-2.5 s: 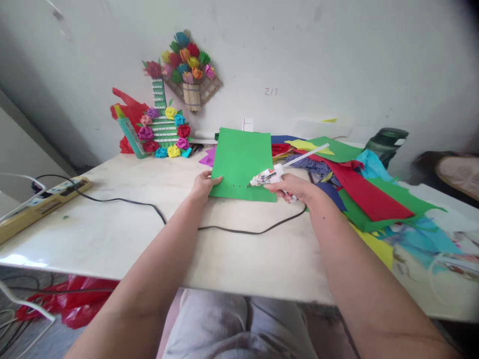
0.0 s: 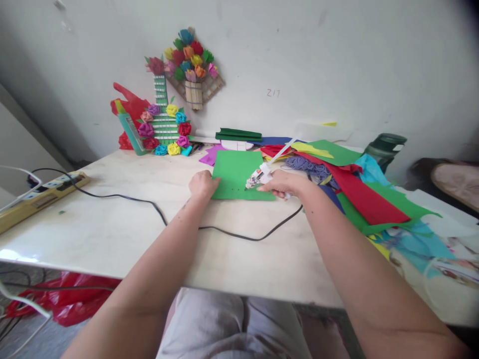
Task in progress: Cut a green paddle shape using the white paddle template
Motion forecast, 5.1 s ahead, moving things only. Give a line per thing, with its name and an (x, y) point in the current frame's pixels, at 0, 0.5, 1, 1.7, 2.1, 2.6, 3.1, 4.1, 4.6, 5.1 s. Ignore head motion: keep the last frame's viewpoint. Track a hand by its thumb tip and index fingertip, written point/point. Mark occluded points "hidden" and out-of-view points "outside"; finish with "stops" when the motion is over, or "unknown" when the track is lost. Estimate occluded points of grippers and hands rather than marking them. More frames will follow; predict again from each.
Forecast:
green sheet with attached white paddle template: (241, 174) (241, 174) (240, 173) (240, 172) (241, 172) (240, 173) (246, 174) (243, 163) stops
white hot glue gun: (262, 176) (259, 175) (258, 174) (276, 177) (275, 179) (274, 180) (276, 175) (280, 179) stops
left hand: (221, 178)/(213, 178) (244, 196)/(241, 182) (244, 196)/(241, 183) (237, 184)/(230, 173) (224, 178)/(213, 169) (220, 176)/(209, 169) (229, 180)/(224, 179) (221, 175)/(217, 173) stops
right hand: (257, 192)/(269, 189) (256, 193)/(264, 186) (254, 195)/(264, 189) (267, 190)/(278, 190) (268, 193)/(277, 192) (267, 193)/(276, 192) (268, 187)/(278, 188) (272, 192)/(285, 193) (272, 192)/(284, 194) (270, 193)/(280, 193)

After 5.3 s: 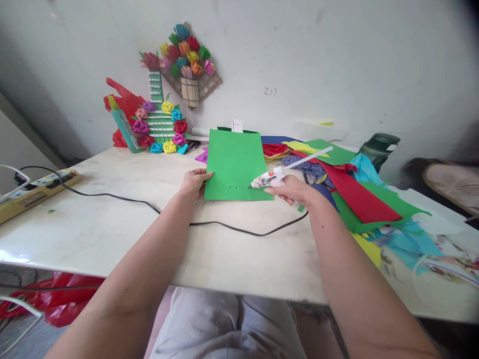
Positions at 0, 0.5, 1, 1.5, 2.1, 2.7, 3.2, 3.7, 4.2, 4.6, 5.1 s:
white hot glue gun: (272, 178) (269, 180) (266, 179) (267, 179) (267, 179) (266, 179) (264, 177) (261, 174) (264, 177) (290, 161) (292, 164)
left hand: (216, 174)/(213, 172) (216, 176)/(212, 173) (217, 178)/(212, 175) (217, 178)/(211, 175) (217, 179)/(211, 177) (216, 179)/(212, 177) (215, 179)/(211, 178) (215, 179)/(210, 177) (216, 180)/(210, 177) (212, 171)/(207, 169) (208, 168)/(204, 165)
right hand: (265, 191)/(275, 192) (263, 193)/(272, 193) (263, 194)/(263, 187) (264, 193)/(265, 187) (263, 193)/(265, 188) (261, 194)/(268, 191) (259, 194)/(268, 191) (261, 191)/(270, 189) (262, 191)/(272, 187) (277, 170)/(286, 174) (283, 169)/(283, 175)

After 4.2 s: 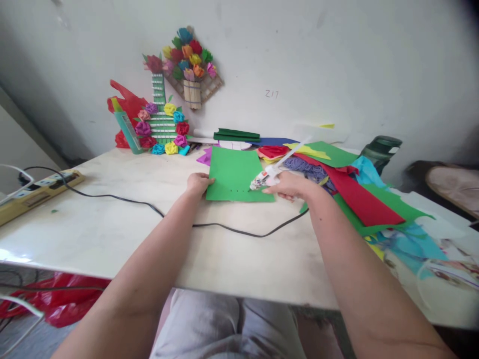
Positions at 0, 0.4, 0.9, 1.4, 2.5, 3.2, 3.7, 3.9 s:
green sheet with attached white paddle template: (237, 174) (236, 162) (233, 158) (231, 171) (228, 160) (221, 152) (230, 152) (237, 151)
white hot glue gun: (266, 178) (294, 163) (297, 165) (288, 170) hidden (276, 180) stops
left hand: (218, 181)/(212, 178) (213, 172)/(209, 170) (210, 169)/(206, 166) (208, 173)/(202, 167) (207, 169)/(202, 169) (200, 166)/(197, 165) (204, 165)/(202, 163) (208, 165)/(206, 163)
right hand: (264, 192)/(274, 188) (280, 172)/(288, 175) (285, 170)/(286, 176) (279, 181)/(278, 186) unknown

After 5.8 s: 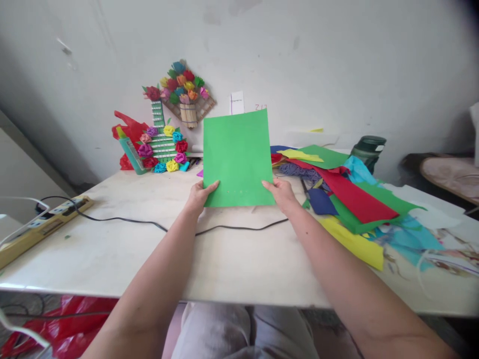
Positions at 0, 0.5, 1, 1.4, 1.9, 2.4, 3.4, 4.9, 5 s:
green sheet with attached white paddle template: (238, 161) (219, 161) (215, 162) (202, 156) (200, 152) (202, 152) (193, 150) (225, 163) (225, 163)
white hot glue gun: (272, 190) (272, 190) (272, 190) (273, 190) (262, 186) (259, 186) (259, 186) (265, 188) (265, 188)
small dark blue paper piece: (321, 202) (321, 202) (321, 202) (321, 202) (321, 202) (321, 202) (321, 202) (316, 194) (308, 200)
left hand: (219, 184)/(218, 181) (209, 181)/(207, 179) (206, 181)/(204, 178) (198, 177)/(195, 175) (197, 176)/(193, 173) (195, 175)/(194, 173) (187, 175)/(187, 177) (211, 181)/(211, 179) (211, 181)/(212, 179)
right hand: (263, 181)/(267, 188) (288, 174)/(286, 174) (286, 170)/(284, 175) (278, 188)/(288, 190) (269, 191)/(273, 190) (296, 175)/(294, 181) (269, 189)/(274, 189) (324, 191)/(324, 190) (322, 191)/(323, 191)

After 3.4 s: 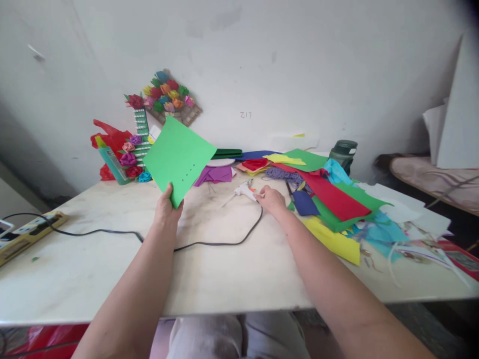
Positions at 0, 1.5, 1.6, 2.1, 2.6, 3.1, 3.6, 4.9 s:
green sheet with attached white paddle template: (177, 159) (211, 170) (211, 170) (215, 173) (217, 174) (215, 172) (212, 170) (217, 165)
black-handled scissors: hidden (302, 186) (301, 187) (298, 184) (294, 180) (279, 174) (271, 178) (265, 182)
small dark blue paper piece: (304, 203) (296, 198) (288, 204) stops
left hand: (172, 184)/(172, 186) (198, 189)/(198, 187) (197, 189)/(198, 187) (201, 190)/(202, 188) (203, 191)/(203, 189) (201, 189)/(201, 188) (199, 189)/(200, 187) (206, 190)/(204, 187)
right hand: (255, 194)/(260, 194) (307, 193)/(308, 192) (305, 193)/(306, 193) unknown

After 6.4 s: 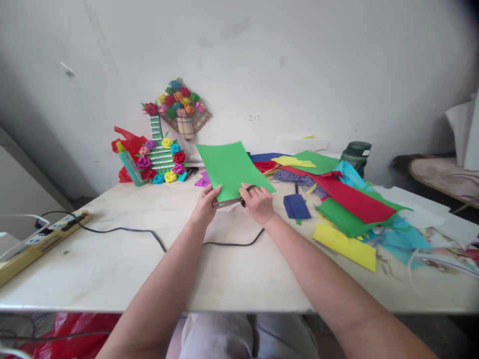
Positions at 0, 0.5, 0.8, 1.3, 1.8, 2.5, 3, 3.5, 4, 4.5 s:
green sheet with attached white paddle template: (234, 171) (251, 142) (236, 144) (221, 171) (226, 170) (226, 173) (220, 168) (205, 168) (206, 171) (213, 172)
black-handled scissors: (249, 192) (284, 168) (281, 175) (272, 185) (273, 186) (268, 189) (266, 189) (249, 197) stops
left hand: (222, 187)/(224, 183) (220, 186)/(225, 183) (225, 188)/(230, 184) (221, 191)/(216, 183) (221, 190)/(218, 186) (217, 189)/(197, 179) (215, 190)/(202, 177) (204, 188)/(188, 179) (204, 190)/(188, 181) (209, 192)/(195, 182)
right hand: (244, 194)/(238, 191) (268, 166)/(278, 167) (265, 168)/(275, 169) (256, 183)/(265, 183) (258, 184)/(265, 182) (253, 188)/(261, 188) (251, 185)/(259, 187) (238, 195)/(244, 197) (239, 194)/(238, 202) (242, 193)/(240, 200)

